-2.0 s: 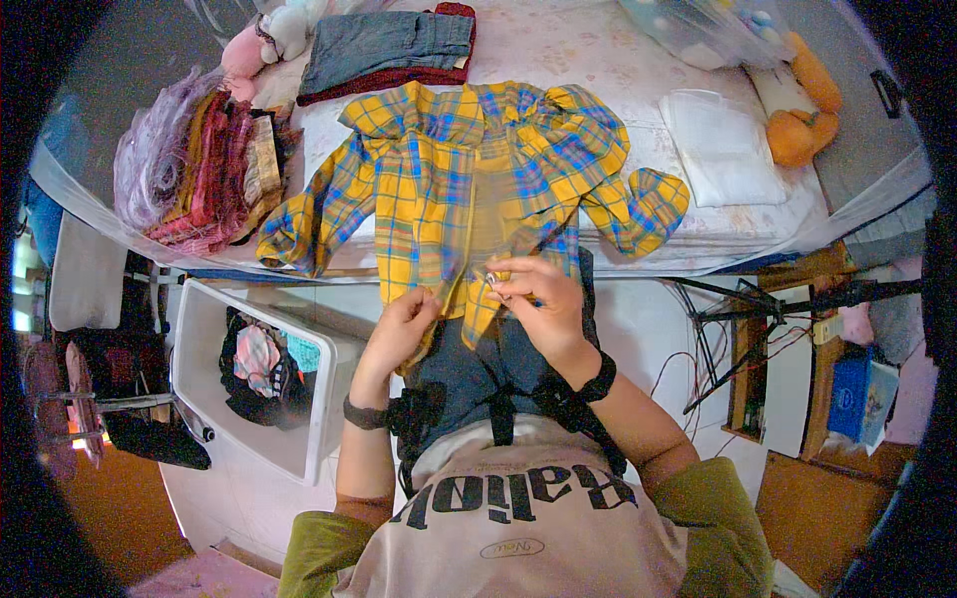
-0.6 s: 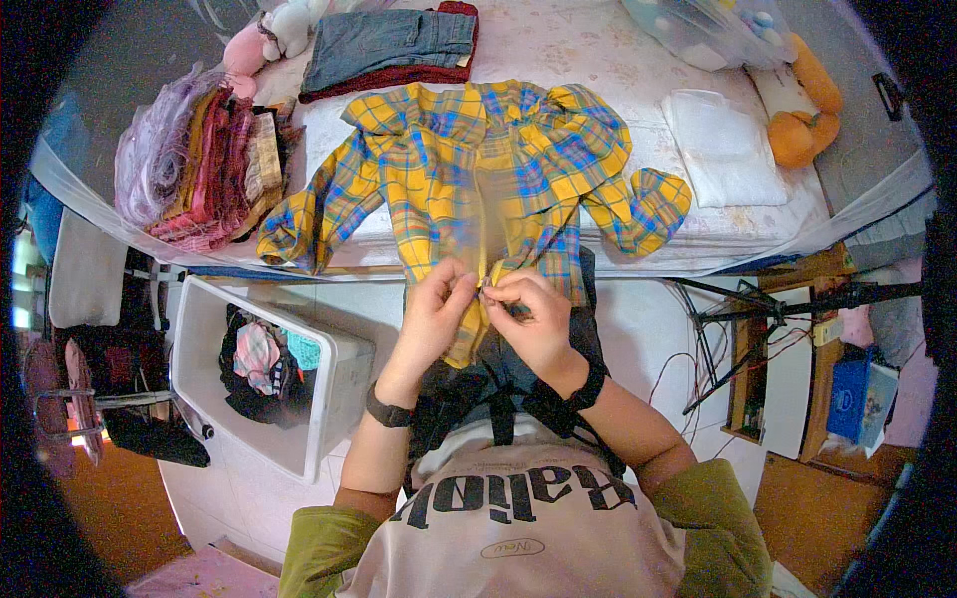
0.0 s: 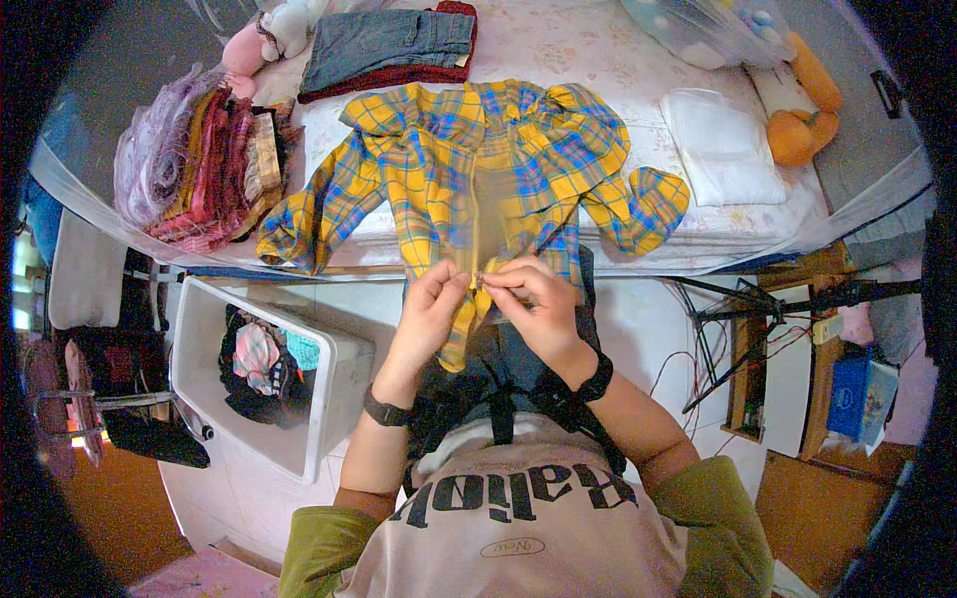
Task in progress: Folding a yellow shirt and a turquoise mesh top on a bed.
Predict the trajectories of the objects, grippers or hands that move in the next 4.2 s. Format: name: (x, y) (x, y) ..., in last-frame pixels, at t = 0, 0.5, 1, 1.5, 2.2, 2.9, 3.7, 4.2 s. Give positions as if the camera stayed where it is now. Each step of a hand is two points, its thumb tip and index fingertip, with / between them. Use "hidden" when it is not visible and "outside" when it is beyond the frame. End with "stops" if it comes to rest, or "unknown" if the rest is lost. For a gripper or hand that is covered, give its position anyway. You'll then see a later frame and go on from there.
left hand: (467, 272)/(467, 287) (476, 284)/(477, 289) (466, 314)/(461, 323) (476, 343)/(448, 351) (476, 347)/(450, 354) (465, 322)/(437, 334) (392, 238)/(392, 231) (395, 149)/(383, 126)
right hand: (491, 287)/(495, 274) (498, 260)/(506, 251) (483, 188)/(487, 174) (491, 170)/(497, 156) (584, 135)/(585, 125) (483, 211)/(484, 194) (549, 155)/(545, 137) (576, 167)/(566, 147)

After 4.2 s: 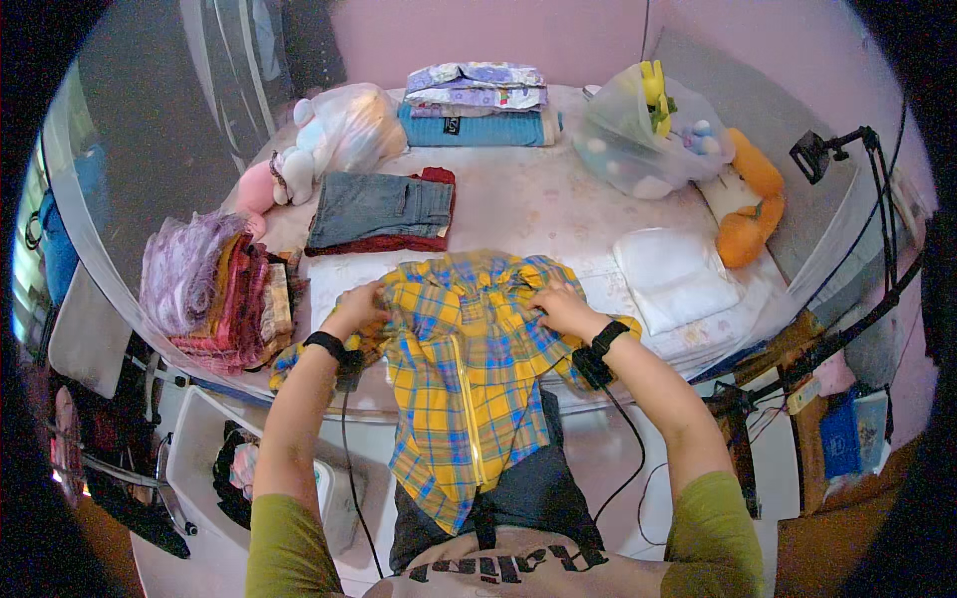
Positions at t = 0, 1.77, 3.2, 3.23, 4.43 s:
yellow plaid zip shirt: (464, 362) (445, 260) (476, 358) (473, 356) (470, 323)
left hand: (388, 308)/(378, 287) (272, 204)/(262, 151) (367, 259)/(372, 246) (362, 250)/(367, 238) (397, 370)/(393, 364)
right hand: (540, 320)/(531, 303) (613, 156)/(610, 139) (570, 238)/(561, 227) (568, 226)/(560, 217) (561, 349)/(556, 347)

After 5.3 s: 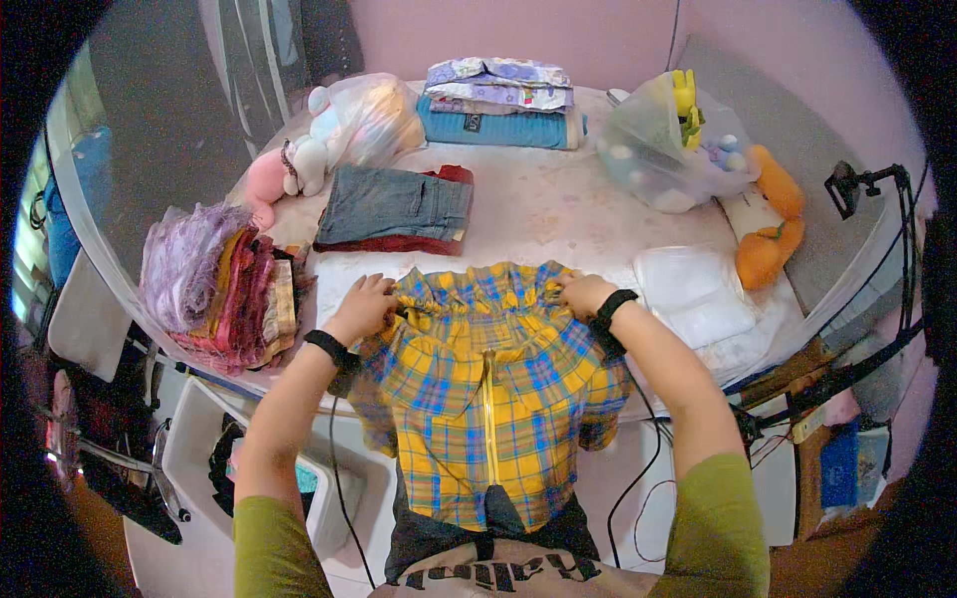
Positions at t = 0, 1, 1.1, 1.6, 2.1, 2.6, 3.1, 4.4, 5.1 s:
yellow plaid zip shirt: (487, 386) outside (518, 589) (489, 383) (481, 348) (481, 348) (481, 348) (494, 343) (480, 339)
left hand: (379, 310)/(392, 299) (138, 435)/(106, 310) (189, 421)/(166, 312) (376, 299)/(375, 275) (388, 260)/(383, 244) (346, 300)/(337, 290) (363, 425)/(355, 408) (381, 293)/(387, 287) (355, 247)/(352, 261)
right hand: (575, 308)/(562, 299) (855, 353)/(846, 285) (839, 333)/(823, 268) (596, 292)/(597, 276) (560, 255)/(563, 246) (587, 274)/(597, 256) (658, 399)/(656, 400) (575, 355)/(572, 352) (596, 270)/(594, 263)

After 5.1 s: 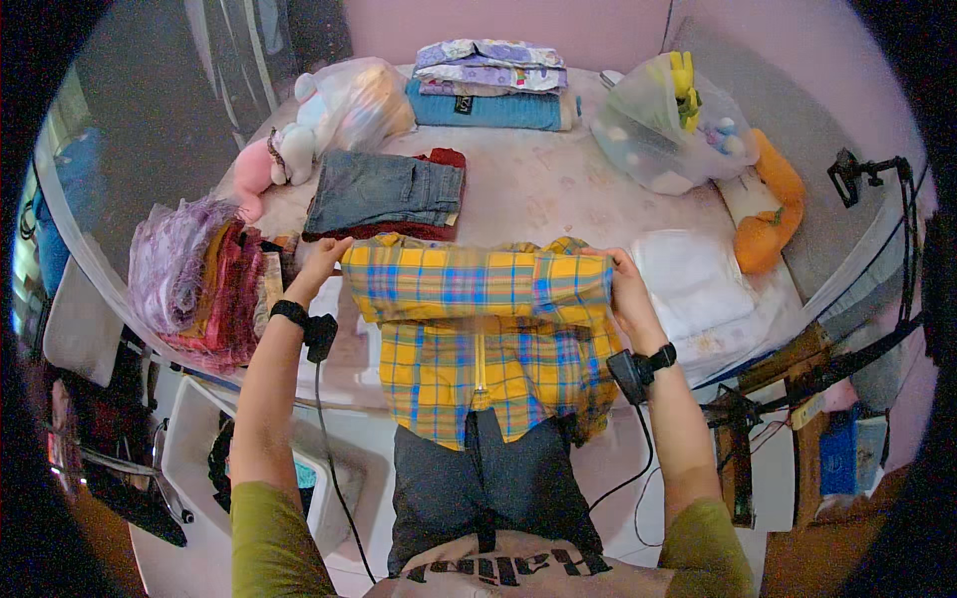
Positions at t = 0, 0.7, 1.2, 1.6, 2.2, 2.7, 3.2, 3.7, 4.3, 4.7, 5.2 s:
yellow plaid zip shirt: (480, 329) (478, 332) (492, 337) (483, 336) (490, 340) (489, 351) (478, 333) stops
left hand: (349, 235)/(346, 250) (387, 320)/(391, 301) (389, 352)/(391, 346) (361, 375)/(363, 376) (362, 395)/(366, 397) (370, 331)/(373, 331) (394, 314)/(388, 306) (431, 300)/(422, 288) (366, 343)/(360, 323) (397, 320)/(377, 315) (342, 270)/(356, 263)
right hand: (600, 258)/(598, 250) (560, 320)/(570, 310) (620, 354)/(621, 348) (602, 410)/(609, 388) (698, 376)/(704, 373) (675, 189)/(681, 183) (545, 352)/(544, 347) (582, 313)/(588, 295) (597, 318)/(588, 314) (590, 283)/(583, 270) (603, 241)/(595, 249)

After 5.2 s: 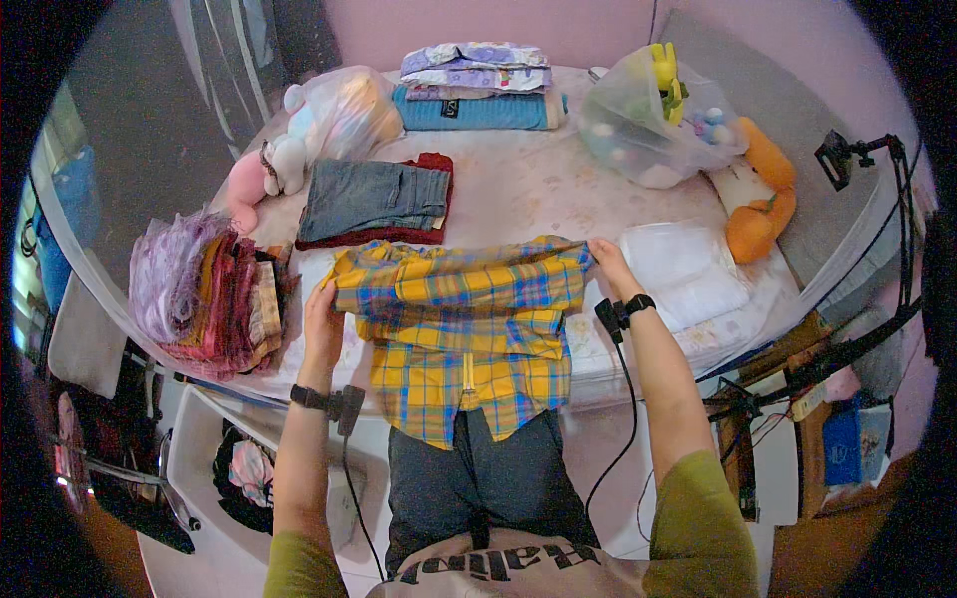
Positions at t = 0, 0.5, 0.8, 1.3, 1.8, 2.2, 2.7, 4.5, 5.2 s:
yellow plaid zip shirt: (467, 332) (467, 334) (469, 336) (467, 333) (474, 326) (528, 330) (521, 326) (498, 315) (393, 306)
left hand: (328, 278)/(342, 271) (367, 298)/(366, 307) (328, 257)/(326, 243) (365, 319)/(364, 320) (398, 284)/(401, 266) (526, 304)/(539, 288) (458, 292)/(461, 246) (472, 278)/(476, 268) (348, 314)/(338, 282)
right hand: (588, 237)/(581, 245) (549, 306)/(544, 286) (561, 289)/(558, 283) (541, 332)/(533, 309) (540, 335)/(536, 322) (590, 298)/(571, 300) (546, 324)/(550, 310) (535, 299)/(531, 267) (427, 261)/(417, 243)

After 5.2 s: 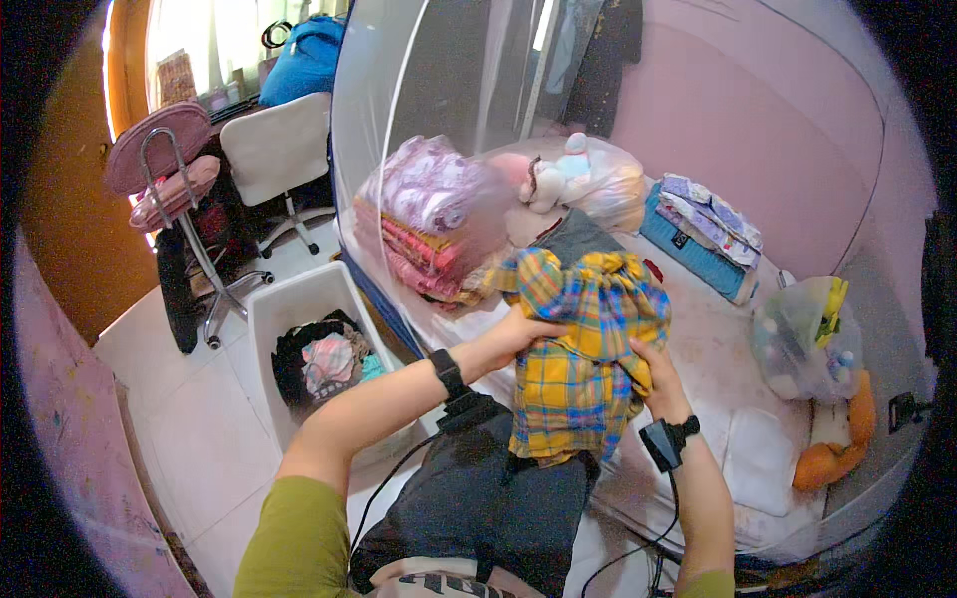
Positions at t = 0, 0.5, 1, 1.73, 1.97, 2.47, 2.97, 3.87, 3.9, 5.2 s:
yellow plaid zip shirt: (583, 347) (561, 296) (440, 190) (428, 190) (441, 190) (456, 183) (455, 173) (455, 174) (454, 173) (452, 180)
stack of folded pink and purple clothes: (426, 224) (426, 224) (426, 224) (421, 266) (434, 262) (433, 253) (432, 246) (444, 239) stops
left hand: (567, 327)/(569, 303) (523, 258)/(530, 254) (422, 203)/(417, 189) (409, 258)/(403, 260) (432, 247)/(434, 247) (445, 241)/(440, 242) (454, 250)/(426, 234) (425, 162)/(432, 160) (423, 156)/(428, 154) (446, 206)/(451, 194)
right hand: (636, 335)/(632, 320) (610, 251)/(605, 237) (458, 146)/(456, 143) (447, 208)/(442, 173) (461, 206)/(457, 178) (469, 207)/(467, 185) (463, 206)/(455, 189) (501, 217)/(475, 192) (503, 214)/(476, 191) (502, 241)/(479, 216)

